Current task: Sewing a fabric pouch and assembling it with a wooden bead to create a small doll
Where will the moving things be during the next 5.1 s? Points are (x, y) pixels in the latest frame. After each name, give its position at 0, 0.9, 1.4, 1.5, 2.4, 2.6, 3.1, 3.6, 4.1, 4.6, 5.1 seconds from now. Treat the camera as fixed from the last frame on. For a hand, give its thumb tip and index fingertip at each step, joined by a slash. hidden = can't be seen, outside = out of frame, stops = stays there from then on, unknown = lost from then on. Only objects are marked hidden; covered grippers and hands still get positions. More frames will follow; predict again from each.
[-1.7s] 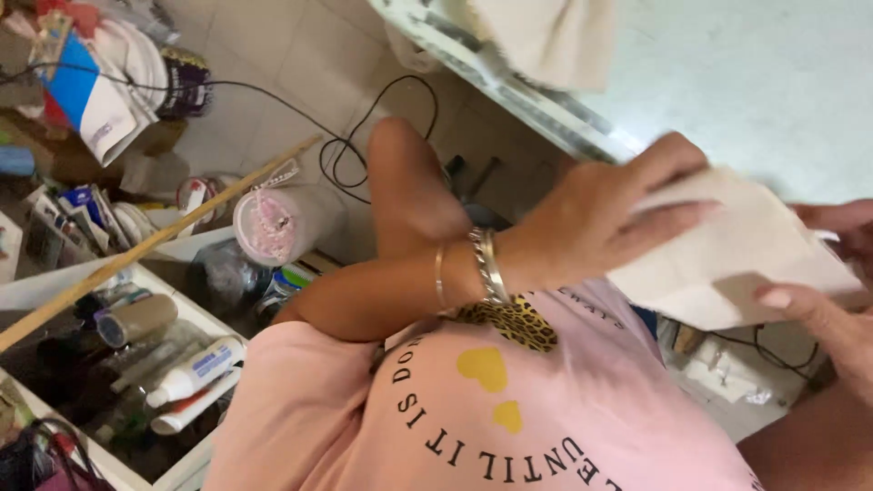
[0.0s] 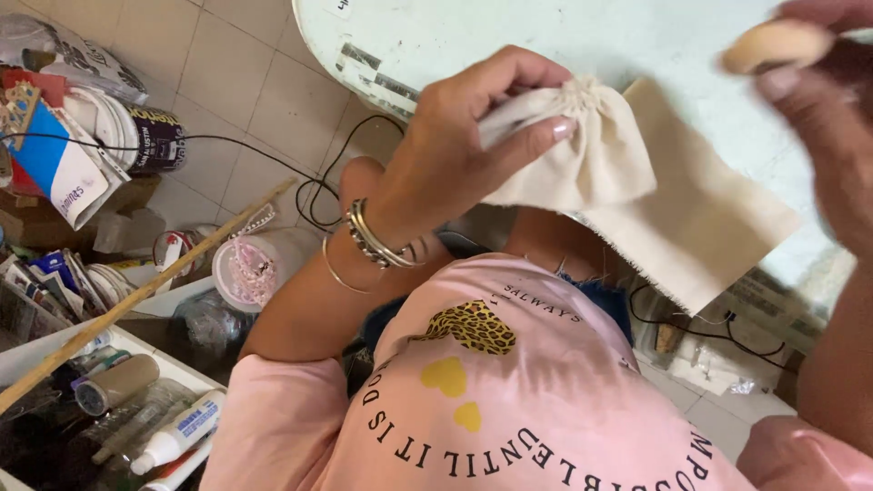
gathered cream fabric dress: (580, 147) (556, 198) (545, 202) (546, 200) (559, 153) (560, 154) (559, 157) (560, 161) (575, 104) (574, 103) (576, 171)
round beige doll head with black eyes: (775, 48) (589, 121) (559, 113) (560, 112) (549, 79) (549, 77) (532, 66) (512, 80) (456, 58) (454, 65) (513, 106)
left hand: (562, 134)/(563, 85) (565, 174)/(562, 132) (543, 153)/(562, 113) (548, 152)/(563, 114) (545, 119)/(557, 78) (544, 123)/(554, 76) (529, 110)/(539, 63) (510, 122)/(521, 73) (464, 95)/(472, 56) (461, 106)/(470, 63) (511, 153)/(519, 98)
right hand: (774, 79)/(795, 8) (602, 146)/(603, 100) (584, 144)/(573, 97) (584, 147)/(574, 93) (535, 182)/(565, 101) (534, 183)/(562, 118) (568, 205)/(576, 107) (584, 178)/(579, 110) (591, 182)/(610, 142) (589, 155)/(602, 144) (651, 135)/(751, 79)

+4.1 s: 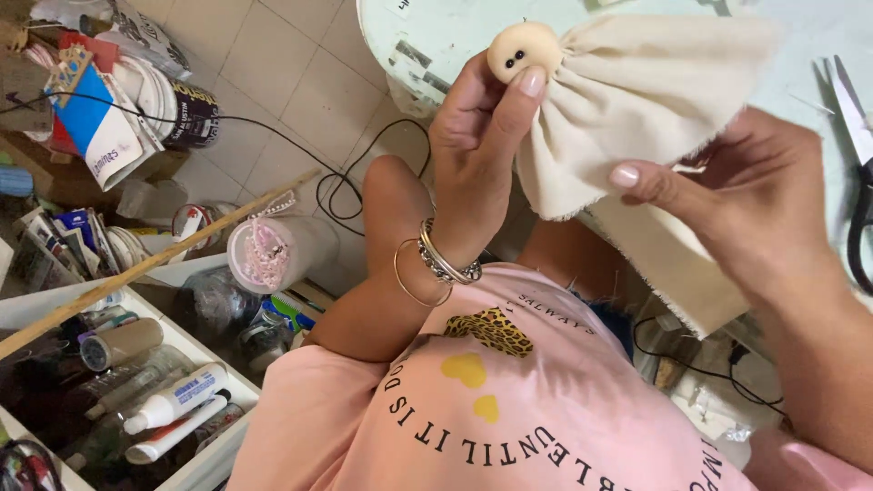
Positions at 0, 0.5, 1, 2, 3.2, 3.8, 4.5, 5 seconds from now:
gathered cream fabric dress: (630, 109) (629, 108) (623, 172) (595, 216) (613, 211) (596, 124) (574, 128) (603, 128)
round beige doll head with black eyes: (524, 55) (523, 60) (575, 104) (600, 131) (640, 137) (698, 76) (681, 105) (713, 85)
left hand: (528, 89)/(537, 55) (526, 98)/(536, 61) (567, 148)/(580, 97) (583, 165)/(608, 130) (593, 171)/(561, 86) (576, 179)/(570, 137) (568, 162)/(592, 128) (589, 201)/(599, 188)
right hand: (630, 187)/(652, 151) (630, 162)/(643, 153) (691, 148)/(792, 104) (621, 172)/(635, 141) (641, 160)/(639, 117) (686, 100)/(730, 58) (697, 115)/(695, 83) (714, 93)/(744, 59)

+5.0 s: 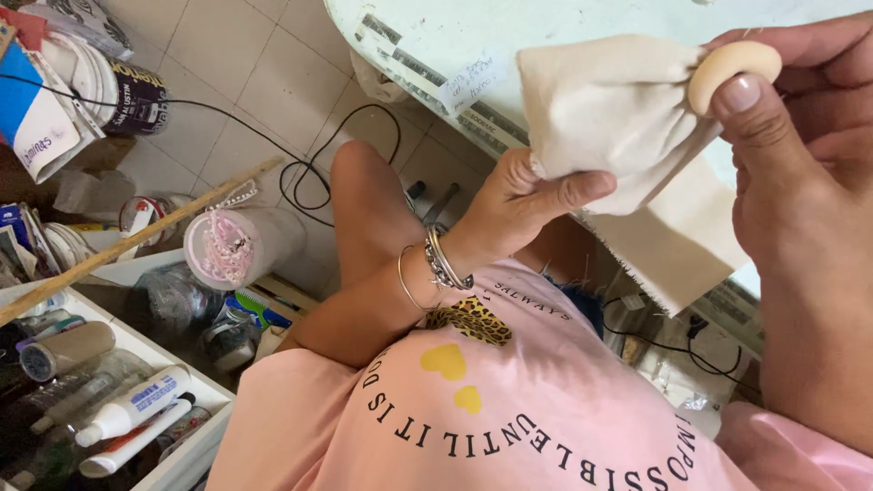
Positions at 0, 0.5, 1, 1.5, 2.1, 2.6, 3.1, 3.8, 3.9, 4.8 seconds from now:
gathered cream fabric dress: (614, 116) (615, 121) (644, 133) (627, 128) (636, 159) (604, 176) (613, 180) (605, 150) (601, 150) (610, 114)
round beige doll head with black eyes: (733, 74) (724, 83) (767, 63) (738, 44) (677, 85) (615, 100) (629, 101) (607, 81) (599, 73) (536, 45)
left hand: (596, 193)/(606, 179) (540, 132)/(573, 106) (511, 115)/(539, 118) (559, 176)/(521, 188) (607, 134)/(605, 82) (580, 139)/(577, 93) (596, 150)/(613, 93) (600, 121)/(598, 78) (592, 114)/(590, 71) (539, 79)/(531, 43)
right hand: (733, 81)/(766, 47) (717, 95)/(755, 63) (785, 74)/(786, 40) (756, 47)/(763, 21) (672, 93)/(685, 72) (645, 125)/(638, 63) (642, 126)/(649, 73) (579, 186)/(601, 101) (575, 200)/(595, 108) (555, 277)/(602, 261)

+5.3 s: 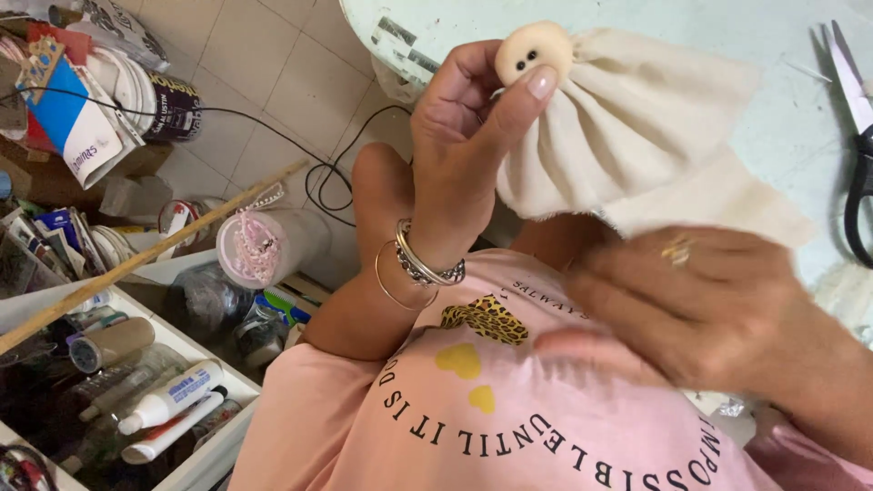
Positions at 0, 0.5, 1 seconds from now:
gathered cream fabric dress: (621, 125) (607, 206) (580, 112)
round beige doll head with black eyes: (533, 56) (612, 133) (598, 230)
left hand: (536, 93)/(531, 56) (596, 177)/(602, 120) (590, 216)/(579, 219)
right hand: (546, 334)/(585, 287) (654, 183)/(708, 92) (606, 218)/(622, 196)

